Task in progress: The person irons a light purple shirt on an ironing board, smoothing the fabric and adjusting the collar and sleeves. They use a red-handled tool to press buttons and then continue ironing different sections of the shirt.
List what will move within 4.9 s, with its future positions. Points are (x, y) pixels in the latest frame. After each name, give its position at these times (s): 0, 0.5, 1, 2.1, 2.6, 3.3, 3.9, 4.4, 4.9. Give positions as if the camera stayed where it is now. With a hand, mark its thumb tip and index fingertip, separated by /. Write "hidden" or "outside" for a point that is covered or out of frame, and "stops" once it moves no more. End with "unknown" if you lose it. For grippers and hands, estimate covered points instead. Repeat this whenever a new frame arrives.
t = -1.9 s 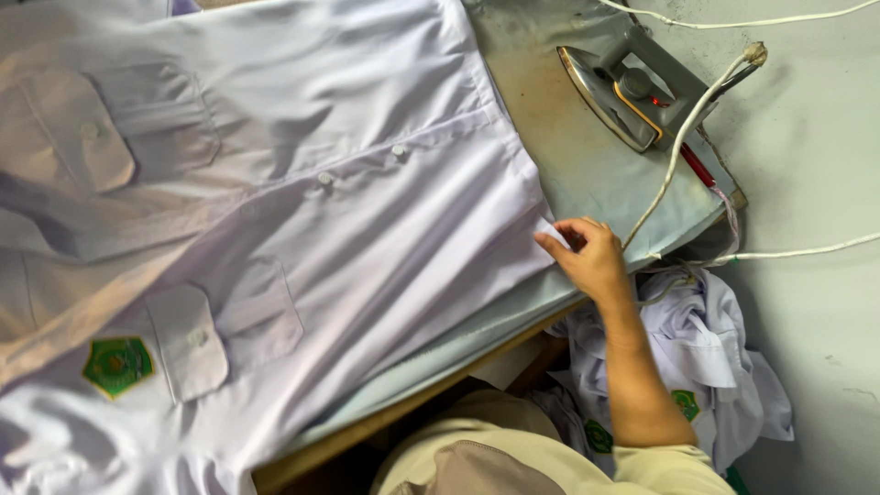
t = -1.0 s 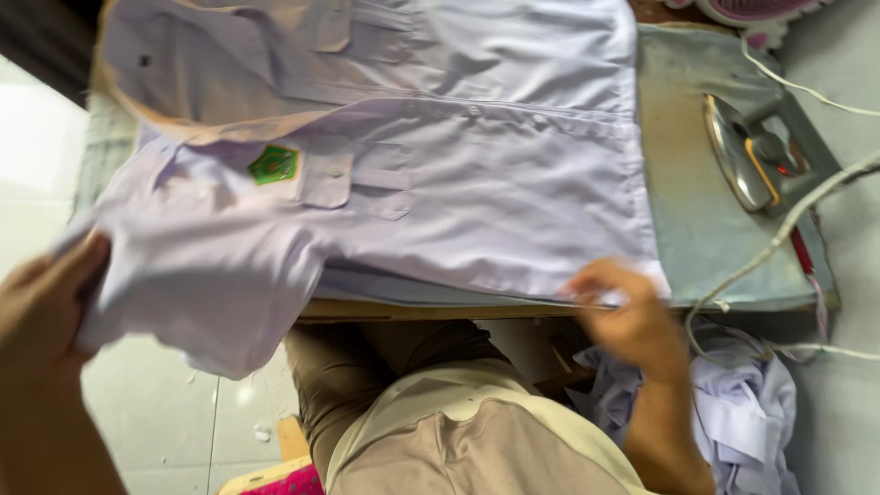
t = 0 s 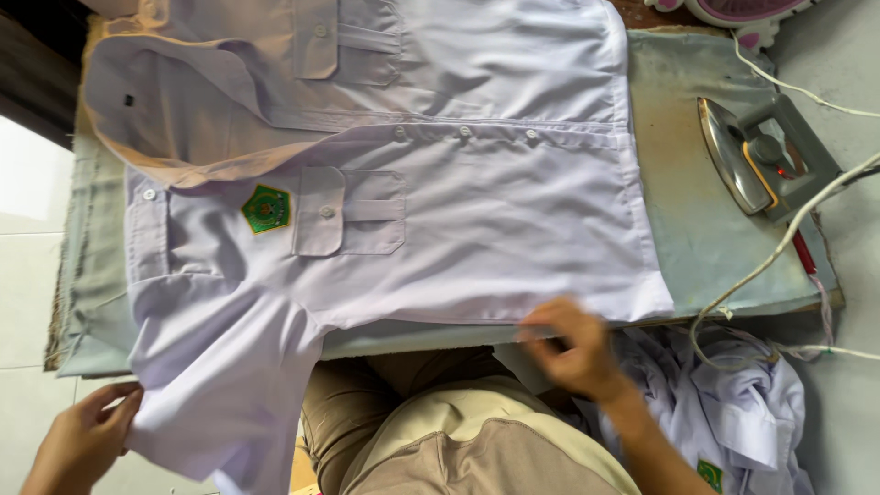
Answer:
light purple shirt with green badge: (392, 144) (389, 146) (399, 145) (403, 156) (396, 152) (399, 152) (408, 153) (397, 145) (397, 145)
gray corded clothes iron: (763, 157) (763, 157) (763, 157) (757, 149) (441, 209) (215, 209) (347, 246) (516, 205) (586, 229)
left hand: (134, 395)/(140, 391) (286, 363)/(316, 314) (306, 232)/(284, 186) (154, 230)/(134, 254) (106, 259)/(116, 294) (103, 282)/(120, 318) (115, 285)/(130, 310) (347, 220)/(307, 182) (414, 245)/(394, 203)
right hand: (518, 342)/(524, 331) (644, 301)/(667, 323) (511, 253)/(514, 204) (749, 108)/(802, 124) (400, 208)/(451, 190) (136, 225)/(174, 183) (286, 247)/(340, 219) (467, 184)/(518, 177) (534, 219)/(582, 212)

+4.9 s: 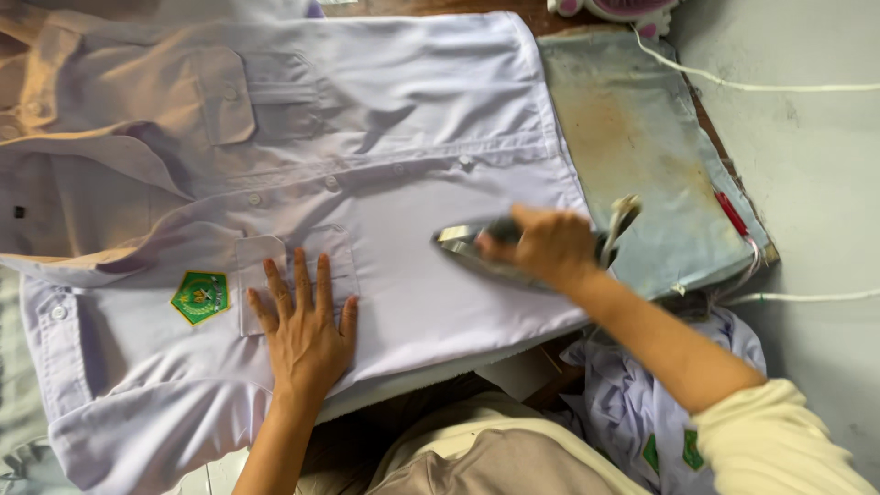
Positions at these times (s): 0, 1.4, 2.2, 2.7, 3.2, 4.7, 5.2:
gray corded clothes iron: (525, 249) (679, 137) (671, 136) stops
left hand: (360, 301)/(331, 262) (430, 190)/(440, 182) (454, 157)/(447, 155) (452, 153)/(447, 154) (460, 153)/(458, 149) (459, 159)/(461, 157) (456, 158)/(461, 158)
right hand: (474, 251)/(517, 235) (626, 86)/(647, 62) (467, 174)/(473, 172) (469, 176)/(468, 179) (468, 161)/(468, 164) (478, 152)/(481, 144) (471, 156)/(477, 156)

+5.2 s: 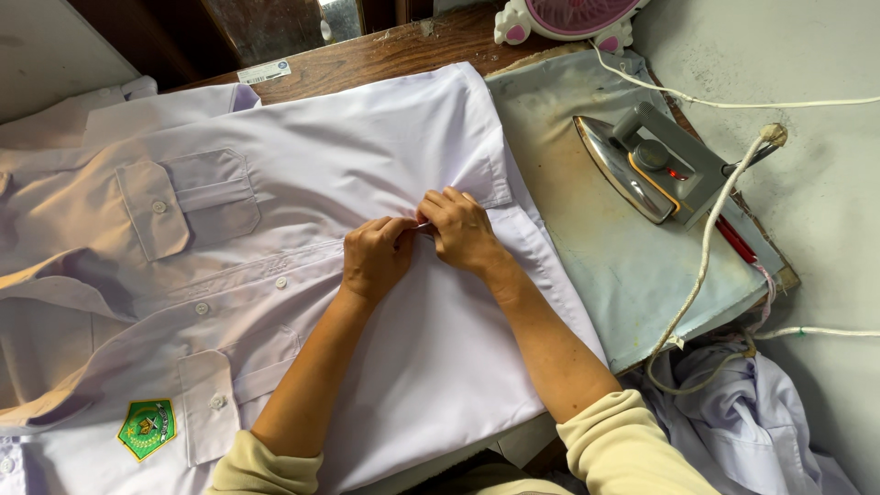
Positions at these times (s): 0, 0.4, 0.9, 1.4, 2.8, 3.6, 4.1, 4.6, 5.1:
light purple shirt with green badge: (278, 292) (278, 292) (274, 299) (247, 314) (245, 302) (233, 308) (232, 310) (240, 305) (240, 309)
left hand: (408, 230)/(413, 230) (417, 233)/(418, 228) (403, 274)/(413, 264) (315, 287)/(321, 280) (345, 266)/(336, 265) (335, 262)/(335, 265) (337, 261)/(335, 272) (332, 258)/(329, 273) (327, 264)/(321, 280)
right hand: (423, 226)/(429, 226) (426, 230)/(426, 225) (439, 234)/(437, 232) (352, 253)/(348, 252) (346, 246)/(346, 245) (339, 253)/(338, 256) (338, 262)/(338, 257) (343, 263)/(342, 259) (349, 262)/(343, 260)

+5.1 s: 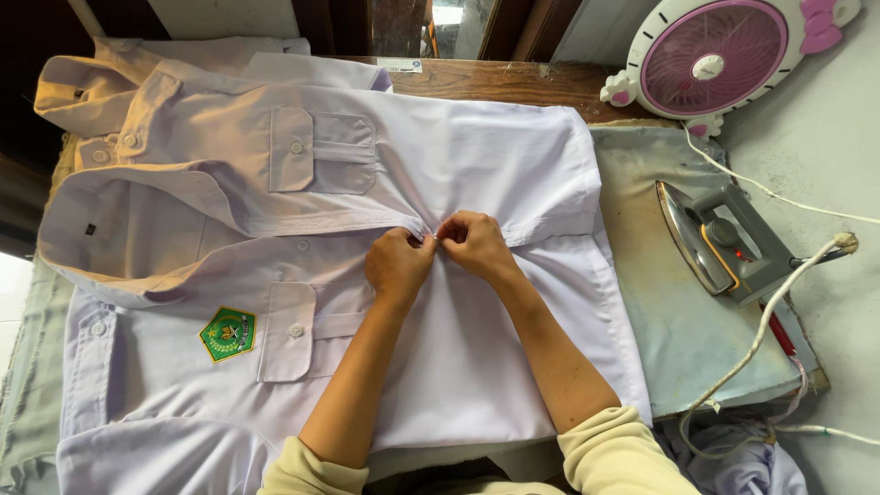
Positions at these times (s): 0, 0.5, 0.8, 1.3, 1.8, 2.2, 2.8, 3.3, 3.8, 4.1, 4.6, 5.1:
left hand: (427, 238)/(415, 250) (427, 241)/(407, 247) (428, 240)/(411, 249) (426, 238)/(413, 251) (438, 235)/(435, 246) (431, 237)/(426, 248) (432, 233)/(423, 247) (432, 232)/(427, 248) (428, 232)/(426, 236) (428, 232)/(425, 231) (432, 232)/(431, 243) (434, 234)/(426, 250)
right hand: (445, 242)/(441, 239) (445, 243)/(443, 238) (447, 242)/(443, 239) (439, 239)/(439, 237) (446, 229)/(446, 232) (448, 226)/(445, 225) (440, 233)/(442, 233) (442, 230)/(446, 231) (438, 234)/(438, 229) (436, 238)/(439, 227) stops

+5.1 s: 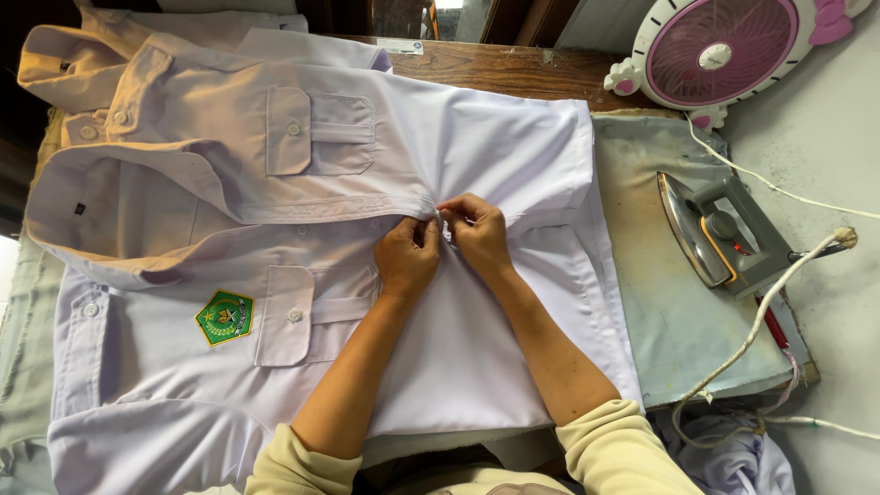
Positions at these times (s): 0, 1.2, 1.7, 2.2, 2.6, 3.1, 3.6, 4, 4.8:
left hand: (434, 221)/(426, 237) (360, 266)/(354, 244) (364, 256)/(353, 253) (386, 246)/(381, 241) (387, 235)/(385, 236) (380, 236)/(381, 235) (379, 238)/(378, 239) (381, 233)/(386, 234) (378, 233)/(386, 233)
right hand: (443, 211)/(439, 207) (603, 209)/(613, 214) (391, 235)/(385, 226) (395, 223)/(395, 217) (396, 218)/(398, 216) (394, 223)/(395, 224) (390, 244)/(390, 225) (394, 219)/(396, 223) (394, 219)/(394, 224)

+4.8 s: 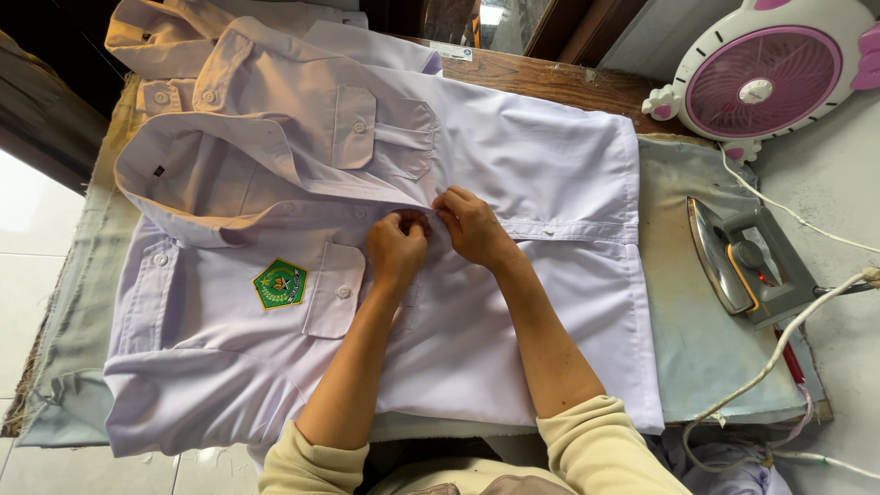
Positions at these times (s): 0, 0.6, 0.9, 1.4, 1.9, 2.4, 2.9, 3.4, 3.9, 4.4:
left hand: (417, 221)/(424, 223) (420, 221)/(424, 221) (421, 221)/(423, 218) (424, 218)/(423, 219) (422, 224)/(420, 223) (423, 221)/(420, 225) (421, 216)/(419, 229) (408, 215)/(407, 227) (413, 215)/(398, 222) (417, 215)/(413, 223)
right hand: (437, 209)/(437, 213) (436, 208)/(437, 211) (433, 212)/(437, 214) (431, 213)/(434, 214) (433, 212)/(440, 215) (432, 217)/(434, 215) (425, 225)/(429, 218) stops

